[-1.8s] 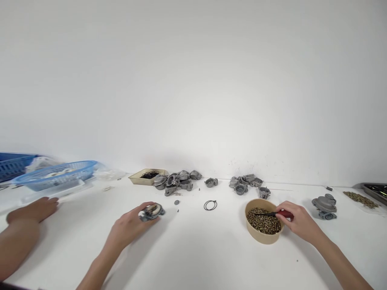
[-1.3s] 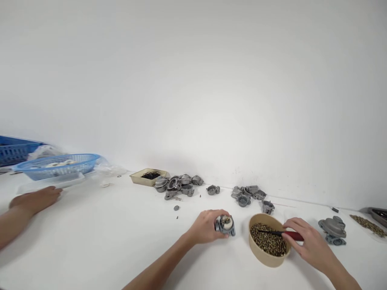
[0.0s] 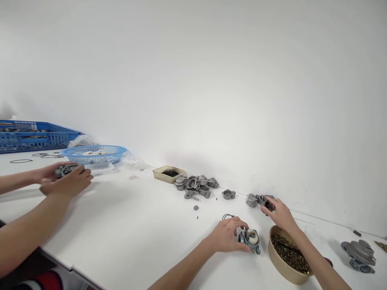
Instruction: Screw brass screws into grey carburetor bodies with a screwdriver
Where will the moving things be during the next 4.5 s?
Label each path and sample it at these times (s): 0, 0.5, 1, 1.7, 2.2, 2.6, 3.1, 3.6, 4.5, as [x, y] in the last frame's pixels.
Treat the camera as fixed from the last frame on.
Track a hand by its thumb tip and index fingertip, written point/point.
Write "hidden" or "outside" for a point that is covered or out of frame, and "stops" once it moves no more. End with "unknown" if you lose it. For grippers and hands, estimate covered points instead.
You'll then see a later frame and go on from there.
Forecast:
grey carburetor body: [250, 239] [267, 255] [267, 256] [268, 253] [269, 250] [267, 254] [269, 255] [272, 252] [266, 251]
grey domed carburetor cover: [269, 205] [270, 233] [266, 251] stops
red-handled screwdriver: [325, 261] [325, 261] [325, 261] [325, 261] [301, 241] [299, 229] [311, 228] [313, 229] [307, 230]
left hand: [255, 254]/[249, 231] [264, 275]/[263, 250] [264, 277]/[262, 251] [266, 276]/[261, 238] [262, 269]/[262, 232] [262, 276]/[257, 230] [260, 268]/[262, 230] [263, 261]/[266, 233] [263, 273]/[268, 239]
right hand: [263, 206]/[264, 198] [270, 238]/[273, 232] [266, 265]/[262, 237] [305, 235]/[297, 228] [307, 249]/[309, 254] [305, 236]/[299, 228] [319, 228]/[318, 226] [320, 228]/[319, 225] [313, 231]/[313, 230]

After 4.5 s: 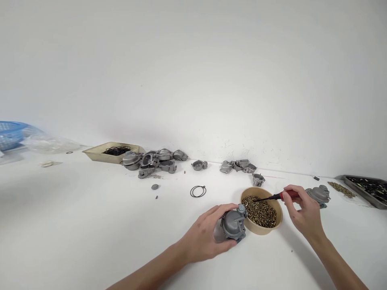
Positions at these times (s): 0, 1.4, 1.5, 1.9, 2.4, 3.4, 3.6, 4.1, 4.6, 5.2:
red-handled screwdriver: [278, 197] [279, 208] [277, 208] [277, 206] [277, 206] [276, 207] [276, 207] [275, 206] [274, 207] [279, 203]
right hand: [284, 193]/[283, 191] [291, 196]/[288, 196] [289, 196]/[286, 195] [289, 194]/[287, 194] [289, 194]/[286, 194] [287, 195]/[284, 193] [286, 196]/[283, 194] [286, 196]/[283, 193] [285, 196]/[282, 193] [290, 192]/[287, 190]

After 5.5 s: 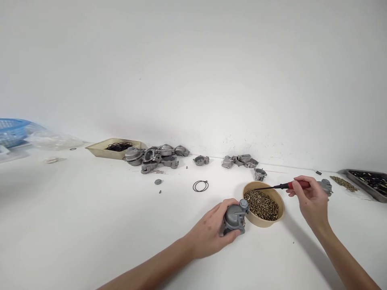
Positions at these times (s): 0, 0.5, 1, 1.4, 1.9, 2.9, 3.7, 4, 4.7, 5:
red-handled screwdriver: [283, 186] [276, 191] [279, 190] [285, 188] [276, 195] [278, 192] stops
left hand: [235, 233]/[239, 207] [235, 233]/[238, 198] [234, 230]/[237, 200] [234, 226]/[235, 198] [231, 210]/[231, 202] [214, 201]/[222, 208] [218, 208]/[224, 219] [218, 209]/[226, 218] [218, 209]/[227, 217] [223, 213]/[227, 217]
right hand: [293, 180]/[294, 180] [284, 185]/[284, 185] [288, 184]/[288, 183] [295, 181]/[294, 180] [290, 189]/[287, 188] [292, 187]/[289, 185] [292, 187]/[289, 184] [292, 187]/[289, 184] stops

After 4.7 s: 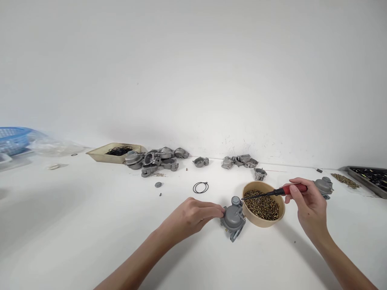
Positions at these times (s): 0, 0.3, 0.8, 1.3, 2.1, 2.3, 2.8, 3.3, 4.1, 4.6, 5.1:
red-handled screwdriver: [279, 192] [279, 192] [288, 185] [273, 179] [274, 186] [276, 186] [268, 189] [266, 190] [265, 190] [264, 190] [258, 191]
left hand: [217, 209]/[227, 218] [222, 214]/[227, 218] [239, 248]/[236, 204] [234, 243]/[238, 200] [188, 242]/[192, 250] [211, 211]/[210, 213] [224, 207]/[224, 207] [225, 205]/[226, 208] [223, 208]/[227, 208] stops
right hand: [291, 185]/[289, 183] [292, 184]/[291, 181] [299, 176]/[303, 172] [272, 163]/[272, 153] [273, 174]/[271, 163] [276, 173]/[273, 163] [265, 177]/[261, 167] [265, 178]/[261, 168] [265, 178]/[263, 168] [265, 179]/[262, 169] [259, 182]/[255, 170]

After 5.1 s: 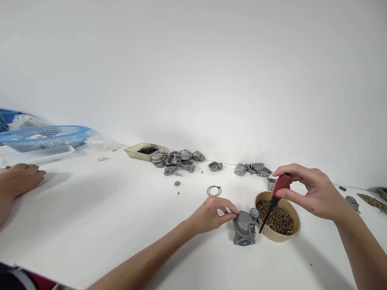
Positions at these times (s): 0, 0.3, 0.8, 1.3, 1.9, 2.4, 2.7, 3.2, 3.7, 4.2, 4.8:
red-handled screwdriver: [275, 200] [268, 201] [270, 200] [269, 201] [267, 201] [267, 205] [266, 205] [265, 205] [264, 205] [267, 205] [267, 205]
right hand: [275, 190]/[272, 178] [267, 192]/[264, 183] [272, 189]/[269, 179] [269, 191]/[265, 181] [268, 192]/[261, 182] [276, 197]/[261, 185] [267, 199]/[259, 183] [265, 196]/[257, 180] [263, 199]/[253, 182] [268, 195]/[256, 181] [265, 196]/[258, 182]

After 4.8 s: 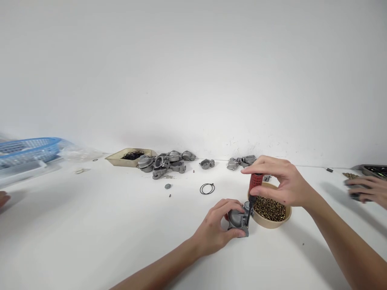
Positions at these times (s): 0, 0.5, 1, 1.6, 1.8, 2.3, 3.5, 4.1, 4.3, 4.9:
grey carburetor body: [238, 225] [238, 224] [238, 224] [238, 223] [237, 223] [237, 223] [233, 218] stops
grey domed carburetor cover: [238, 217] [238, 216] [238, 216] [237, 216] [236, 216] [236, 215] [233, 211] [234, 211] stops
red-handled screwdriver: [253, 198] [251, 200] [252, 199] [250, 201] [249, 198] [249, 195] [257, 183] [257, 185] [251, 190] [242, 196]
left hand: [248, 233]/[244, 214] [249, 233]/[244, 214] [250, 233]/[244, 214] [249, 234]/[244, 214] [248, 232]/[244, 214] [247, 232]/[242, 214] [237, 229]/[237, 200] [235, 235]/[230, 192] [235, 237]/[235, 196] [239, 235]/[233, 202]
right hand: [251, 190]/[241, 176] [254, 188]/[238, 173] [248, 198]/[239, 178] [253, 195]/[240, 182] [246, 196]/[239, 176] [245, 189]/[240, 174] [259, 170]/[255, 157] [257, 176]/[253, 161] [252, 180]/[246, 168] [243, 188]/[237, 175]

